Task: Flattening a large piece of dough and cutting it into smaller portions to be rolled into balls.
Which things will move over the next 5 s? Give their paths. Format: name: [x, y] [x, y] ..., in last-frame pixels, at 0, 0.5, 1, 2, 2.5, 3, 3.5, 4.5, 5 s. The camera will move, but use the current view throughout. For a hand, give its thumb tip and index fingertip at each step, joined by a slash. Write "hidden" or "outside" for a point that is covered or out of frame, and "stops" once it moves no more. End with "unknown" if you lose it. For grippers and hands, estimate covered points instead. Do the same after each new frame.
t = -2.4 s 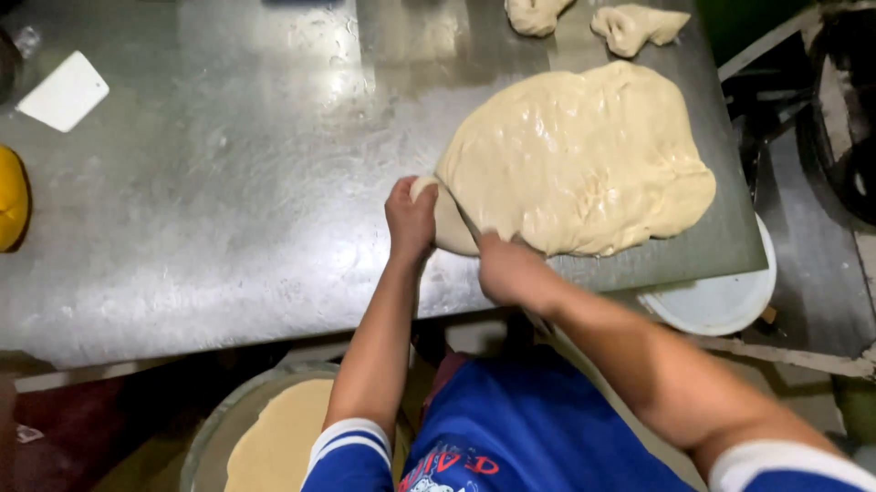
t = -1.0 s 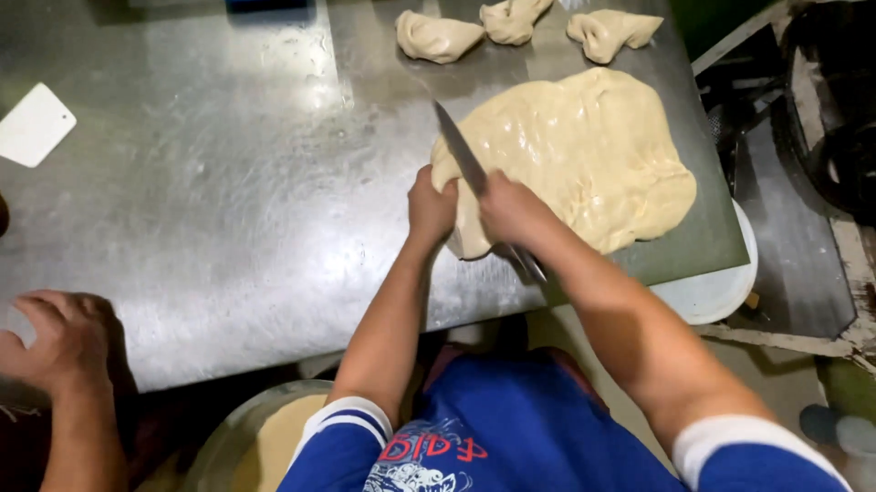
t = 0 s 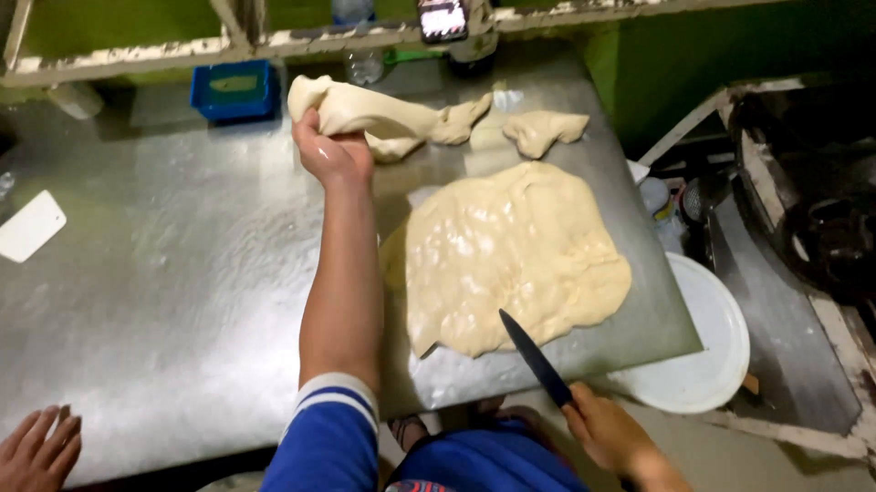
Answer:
kitchen knife: [545, 369] [527, 293] [401, 279] [601, 373] [589, 310] [474, 347] [640, 367] [646, 271] [438, 311]
cut dough piece: [359, 109] [381, 101] stops
cut dough piece: hidden hidden [416, 306] [419, 188] [455, 158] stops
cut dough piece: hidden hidden hidden hidden hidden [471, 354] [539, 328] [602, 166] [602, 166]
left hand: [316, 114]/[310, 98] [405, 269]/[363, 266] [392, 269]/[389, 267] [384, 189]/[366, 187] [442, 322]/[405, 323] [461, 362]/[447, 344] [547, 343]/[517, 312] [550, 306]/[528, 293] [467, 332]/[440, 321]
right hand: [564, 412]/[571, 411] [534, 327]/[541, 325] [411, 309]/[421, 289] [614, 411]/[617, 407] [601, 344]/[610, 343] [509, 351]/[515, 350] [661, 403]/[672, 403] [655, 297]/[659, 307] [477, 321]/[484, 311]

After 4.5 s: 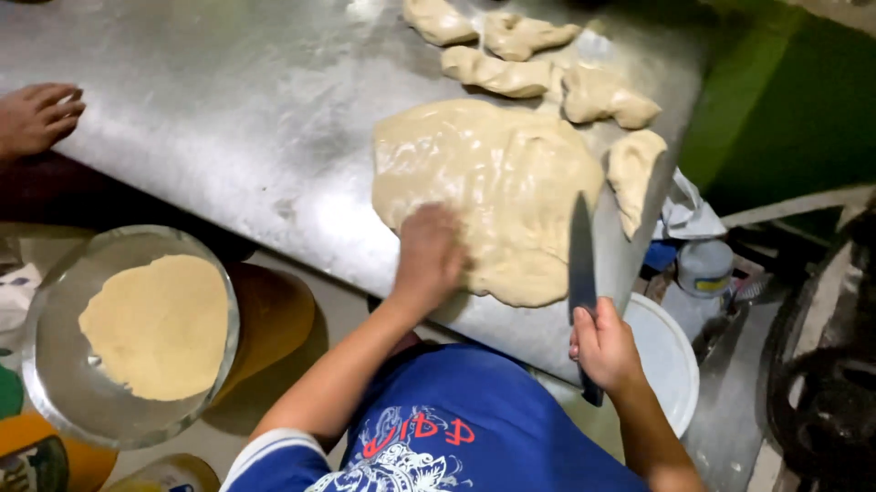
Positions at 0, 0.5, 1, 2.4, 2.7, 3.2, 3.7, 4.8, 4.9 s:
kitchen knife: [583, 280] [360, 183] [508, 330] [621, 24] [584, 37] [568, 47] [587, 49] [337, 142] [336, 177]
cut dough piece: hidden [427, 230] [417, 255] [657, 65] stops
cut dough piece: hidden hidden hidden hidden hidden hidden hidden [442, 192] [435, 209]
left hand: [468, 250]/[457, 226] [400, 234]/[385, 211] [376, 251]/[370, 218] [389, 255]/[378, 232] [378, 251]/[367, 229] [399, 201]/[396, 179] [397, 143]/[352, 122] [392, 135]/[386, 137] [379, 138]/[375, 140]
right hand: [579, 313]/[578, 324] [393, 219]/[410, 217] [531, 385]/[539, 386] [637, 85]/[635, 50] [564, 90]/[585, 54] [553, 253]/[564, 237] [626, 94]/[629, 81] [399, 206]/[413, 214] [404, 240]/[415, 249]

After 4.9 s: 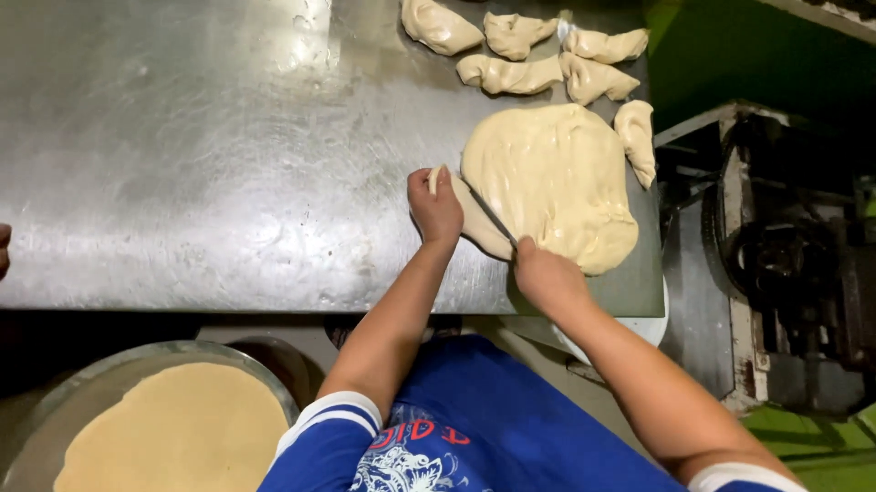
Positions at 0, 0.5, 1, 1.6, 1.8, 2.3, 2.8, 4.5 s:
kitchen knife: [495, 221] [598, 284] [616, 204] [533, 258] [566, 297] [614, 192] [614, 192] hidden
cut dough piece: [475, 219] [413, 144] [402, 87] stops
dough strip: hidden hidden hidden [465, 237] [381, 209] [403, 217] [390, 223] [325, 260]
left hand: [441, 168]/[431, 171] [499, 119]/[474, 122] [532, 184]/[463, 160] [449, 241]/[434, 210] [379, 232]/[344, 192] [410, 260]/[400, 214] [399, 250]/[370, 219] [313, 334]/[274, 289]
right hand: [528, 258]/[530, 262] [591, 322]/[599, 324] [583, 244]/[584, 241] [555, 304]/[555, 308] [581, 335]/[589, 335] [407, 241]/[408, 203] [391, 237]/[378, 201] [367, 236]/[370, 203]

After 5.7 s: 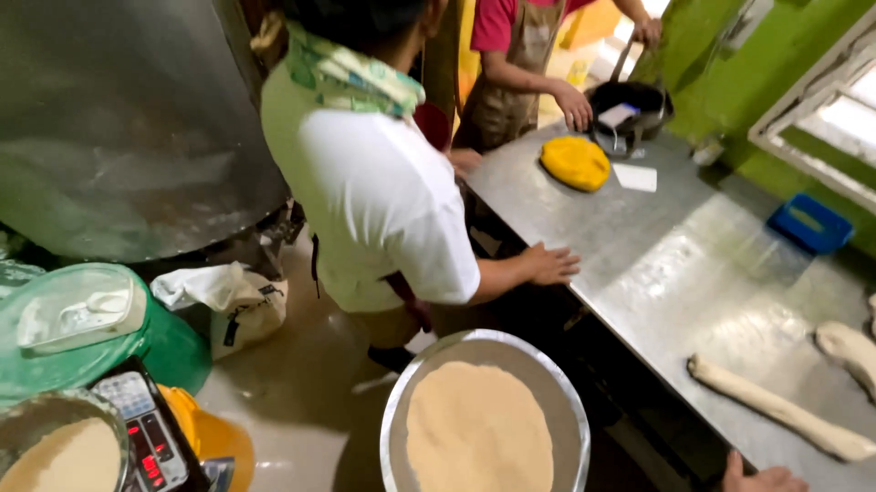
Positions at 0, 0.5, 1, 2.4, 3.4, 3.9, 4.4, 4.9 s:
dough strip: [780, 407] [780, 407] [780, 407] [780, 407] [775, 383] [755, 394] [769, 397] [779, 386]

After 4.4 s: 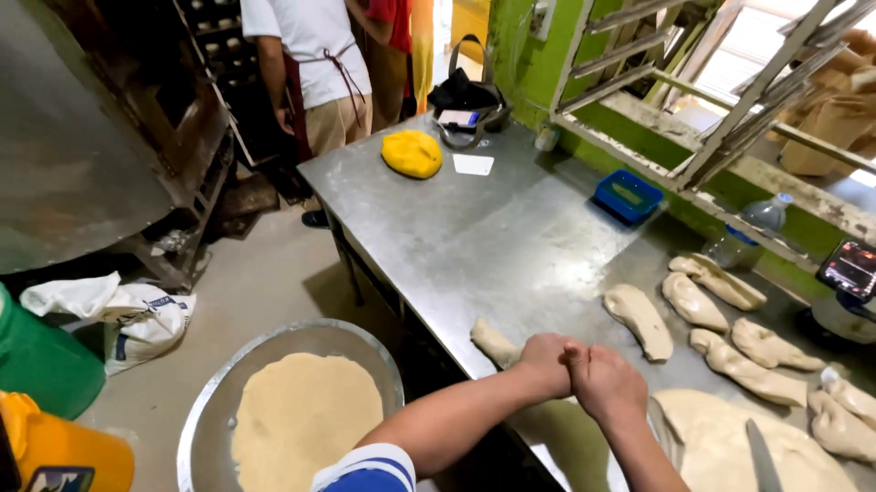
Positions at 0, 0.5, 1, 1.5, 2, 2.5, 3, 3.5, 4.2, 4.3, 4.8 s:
dough strip: [501, 348] [493, 334] [491, 348] [481, 333] [494, 337] [487, 317] [495, 341] [478, 328] [506, 312] [507, 317] [490, 331]
small dough ball: hidden hidden hidden hidden hidden hidden hidden hidden [620, 193] [602, 202] [539, 233]
left hand: [581, 366]/[576, 372] [586, 331]/[541, 325] [561, 358]/[558, 351] [537, 326]/[536, 326] [558, 322]/[552, 295] [528, 305]/[517, 307] [531, 325]/[541, 296] [524, 320]/[524, 320] [528, 335]/[514, 293] [524, 333]/[513, 284] [543, 331]/[546, 324]
right hand: [571, 342]/[584, 364] [571, 378]/[553, 354] [563, 348]/[557, 336] [541, 346]/[552, 365] [541, 305]/[539, 300] [532, 327]/[529, 341] [527, 310]/[524, 305] [534, 337]/[542, 350] [611, 199]/[639, 166] [570, 246]/[574, 236] [541, 310]/[542, 312]

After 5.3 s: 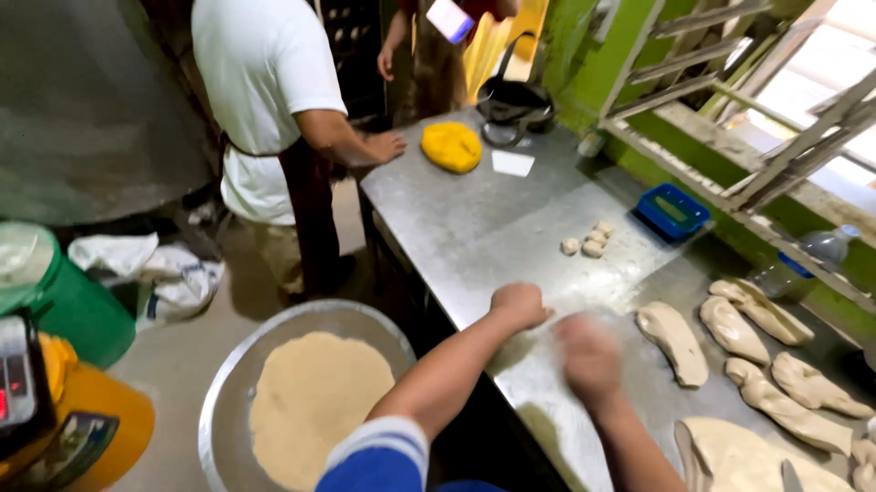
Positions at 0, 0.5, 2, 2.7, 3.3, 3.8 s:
dough strip: [513, 328] [508, 332] [482, 327] [523, 338] [528, 354] [504, 349]
left hand: [553, 318]/[535, 308] [565, 341]/[561, 336] [553, 330]/[537, 321] [587, 348]/[586, 347] [550, 367]/[556, 324] [568, 356]/[553, 366]
right hand: [573, 338]/[579, 342] [570, 319]/[563, 319] [554, 366]/[562, 370] [584, 315]/[582, 338] [544, 345]/[548, 337] [566, 346]/[559, 368]

